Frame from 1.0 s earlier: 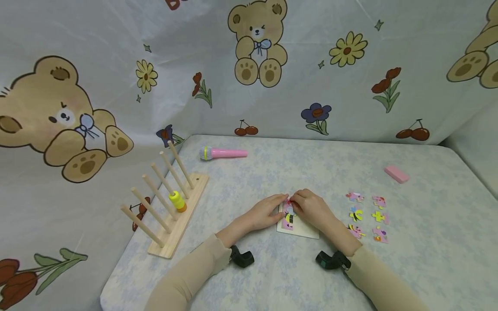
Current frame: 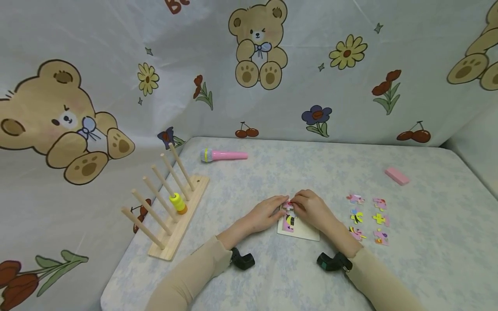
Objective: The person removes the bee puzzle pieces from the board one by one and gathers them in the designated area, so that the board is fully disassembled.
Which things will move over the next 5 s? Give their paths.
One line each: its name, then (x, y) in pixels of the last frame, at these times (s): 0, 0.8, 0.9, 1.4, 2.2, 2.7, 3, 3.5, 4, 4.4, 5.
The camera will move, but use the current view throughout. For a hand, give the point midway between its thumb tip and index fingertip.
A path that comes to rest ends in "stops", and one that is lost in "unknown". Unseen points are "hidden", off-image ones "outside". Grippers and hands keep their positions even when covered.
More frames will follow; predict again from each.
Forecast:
pink puzzle piece with red and white pattern: (288, 206) (288, 204) (289, 204) (289, 204) (288, 205) (287, 205) (286, 206) (285, 206) (286, 205) (287, 205) (325, 201)
right hand: (296, 204) (296, 203) (295, 202) (296, 204) (293, 204) (294, 205) (293, 205) (293, 205) (292, 207) (294, 206) (332, 200)

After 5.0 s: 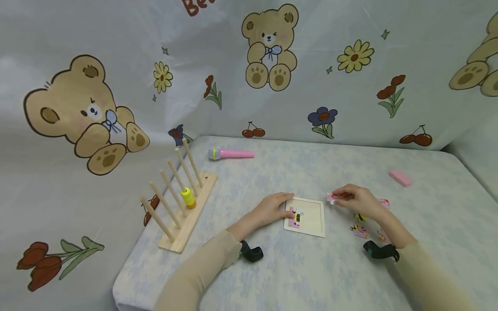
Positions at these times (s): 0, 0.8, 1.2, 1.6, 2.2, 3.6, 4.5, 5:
puzzle piece with bee wing and black stripe: (296, 213) (296, 213) (296, 213) (297, 212) (297, 212) (301, 208) (337, 211) (338, 211)
right hand: (338, 198) (343, 193) (310, 205) (303, 209) (302, 211) (306, 207) (342, 212) (312, 210)

